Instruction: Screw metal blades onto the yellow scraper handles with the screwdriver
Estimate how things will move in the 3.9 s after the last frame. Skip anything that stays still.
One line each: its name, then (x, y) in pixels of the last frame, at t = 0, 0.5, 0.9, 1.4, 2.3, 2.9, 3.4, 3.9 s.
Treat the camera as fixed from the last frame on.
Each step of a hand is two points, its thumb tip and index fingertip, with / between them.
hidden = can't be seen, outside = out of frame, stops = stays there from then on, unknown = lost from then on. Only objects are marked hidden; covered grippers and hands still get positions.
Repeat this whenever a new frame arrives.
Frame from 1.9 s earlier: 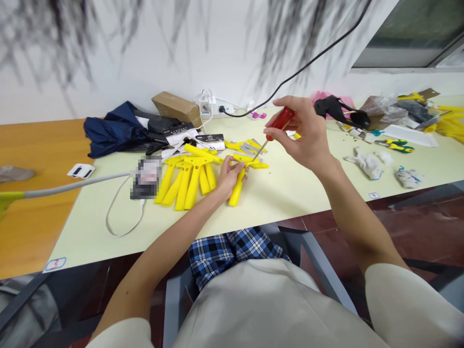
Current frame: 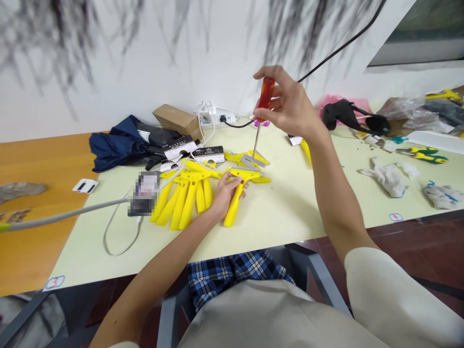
red-handled screwdriver: (262, 109) (257, 119) (269, 101) (266, 105) (259, 113) stops
right hand: (250, 116)/(254, 80) (247, 129)/(245, 101) (258, 114)/(258, 75) unknown

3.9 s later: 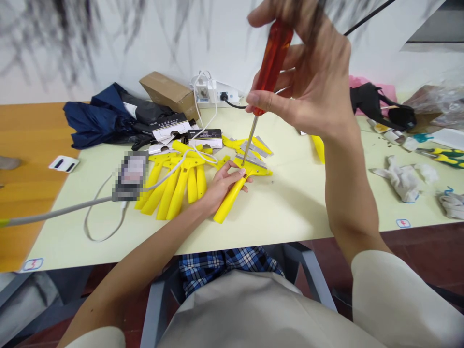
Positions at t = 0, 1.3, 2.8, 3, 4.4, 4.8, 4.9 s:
red-handled screwdriver: (266, 84) (254, 108) hidden (267, 112) (266, 109) stops
right hand: (255, 99)/(254, 27) (241, 148)/(235, 86) unknown

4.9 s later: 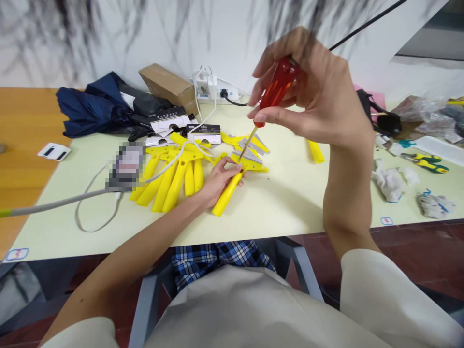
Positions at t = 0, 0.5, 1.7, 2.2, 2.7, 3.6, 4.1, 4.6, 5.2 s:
red-handled screwdriver: (270, 101) (270, 105) (260, 102) (231, 119) (222, 124) (216, 125) (270, 113) (294, 83) (279, 95)
yellow scraper with blade: (232, 185) (232, 184) (232, 184) (229, 186) (234, 189) (225, 186) (224, 181) outside outside
black and white packaging card: hidden hidden hidden hidden (201, 128) (199, 129) (242, 117) (254, 101) (245, 117)
left hand: (246, 166)/(234, 165) (245, 165)/(235, 165) (245, 165)/(234, 164) (243, 167)/(241, 161) (244, 171)/(246, 169) (237, 162)/(243, 167) (234, 155)/(238, 158) unknown
right hand: (254, 128)/(264, 90) (256, 129)/(267, 97) (243, 130)/(247, 84) unknown

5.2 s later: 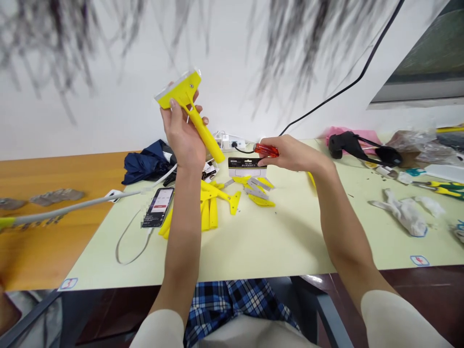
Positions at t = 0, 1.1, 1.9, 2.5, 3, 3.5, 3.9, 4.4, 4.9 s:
red-handled screwdriver: (270, 151) (269, 152) (269, 149) (274, 138) (275, 140) (295, 127) (292, 125) (267, 145) (270, 143)
yellow scraper with blade: (196, 118) (176, 103) (220, 125) (238, 155) (242, 171) (258, 158) (250, 142) (239, 129) (248, 133)
black and white packaging card: (247, 166) (236, 158) (233, 163) (241, 142) (244, 152) (258, 130) (245, 111) (230, 96) (241, 104)
left hand: (168, 91)/(182, 88) (157, 86)/(155, 73) (219, 104)/(204, 106) (244, 134)/(237, 131) (246, 141)/(245, 144) (257, 137)/(252, 129) (244, 121)/(231, 108) (232, 109)/(222, 102) (239, 119)/(229, 108)
right hand: (260, 162)/(269, 158) (255, 160)/(264, 160) (254, 156)/(256, 154) (256, 141)/(258, 133) (256, 146)/(261, 140) (269, 123)/(277, 120) (269, 119)/(274, 98) (243, 144)/(241, 146) (247, 152)/(254, 148)

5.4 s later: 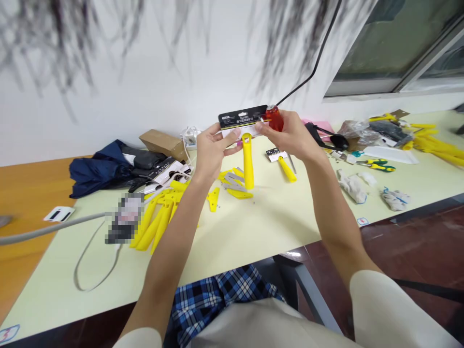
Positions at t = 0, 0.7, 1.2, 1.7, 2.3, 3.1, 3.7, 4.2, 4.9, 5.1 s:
red-handled screwdriver: (278, 125) (316, 148) (252, 166) (230, 158) (224, 174) (230, 175) (238, 166) (228, 186) (238, 148) (226, 155)
yellow scraper with blade: (247, 151) (307, 172) (303, 173) (298, 175) stops
black and white packaging card: (244, 121) (301, 157) (292, 159) stops
yellow scraper handle: (193, 191) (193, 191) (200, 192) (200, 180) (210, 184) (227, 248) (216, 199) (204, 196) (215, 203) (215, 203)
yellow plastic clamp plate: hidden hidden hidden hidden hidden hidden hidden (238, 193) (220, 170) (211, 176)
left hand: (243, 127)/(235, 122) (190, 225)/(193, 221) (201, 197)/(202, 186) (207, 183)/(211, 180) (217, 177)/(215, 173) (238, 234)/(241, 230) (218, 181)/(210, 188) (184, 171)/(201, 173) (216, 181)/(212, 184) (216, 181)/(213, 184)
right hand: (252, 125)/(260, 126) (301, 157)/(312, 159) (253, 172)/(258, 171) (232, 168)/(233, 165) (233, 182)/(231, 179) (232, 189)/(232, 175) (243, 175)/(242, 171) (234, 200)/(233, 187) (225, 162)/(230, 157) (217, 168)/(223, 166)

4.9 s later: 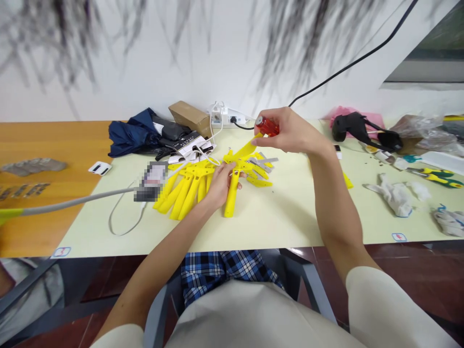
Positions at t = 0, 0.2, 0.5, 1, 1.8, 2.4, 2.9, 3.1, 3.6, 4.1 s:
red-handled screwdriver: (270, 128) (254, 134) (249, 147) (250, 149) (253, 147) (255, 147) (262, 150) (265, 150) (254, 141) (249, 145)
yellow scraper handle: (234, 185) (234, 184) (233, 183) (236, 183) (238, 184) (220, 170) (226, 174) (229, 177) (234, 183) (235, 185)
yellow plastic clamp plate: (246, 150) (235, 155) (231, 155) (234, 158) (235, 161) (213, 148) (224, 151) (230, 155) (238, 161) (240, 165)
metal scraper blade: hidden hidden hidden hidden hidden hidden (264, 164) (263, 164) (246, 153) (244, 156)
left hand: (239, 162)/(234, 164) (239, 162)/(234, 164) (239, 160)/(237, 160) (242, 162)/(240, 161) (243, 165)/(240, 166) (217, 148)/(216, 150) (226, 154)/(226, 155) (231, 156)/(230, 158) (239, 162)/(236, 165) (240, 167)/(237, 167)
right hand: (253, 142)/(259, 137) (243, 148)/(250, 147) (242, 156)/(251, 152) (244, 161)/(254, 155) (242, 161)/(250, 155) (247, 158)/(254, 153) (261, 168)/(261, 154) (264, 165)/(267, 156) (244, 154)/(256, 148) (239, 154)/(252, 150)

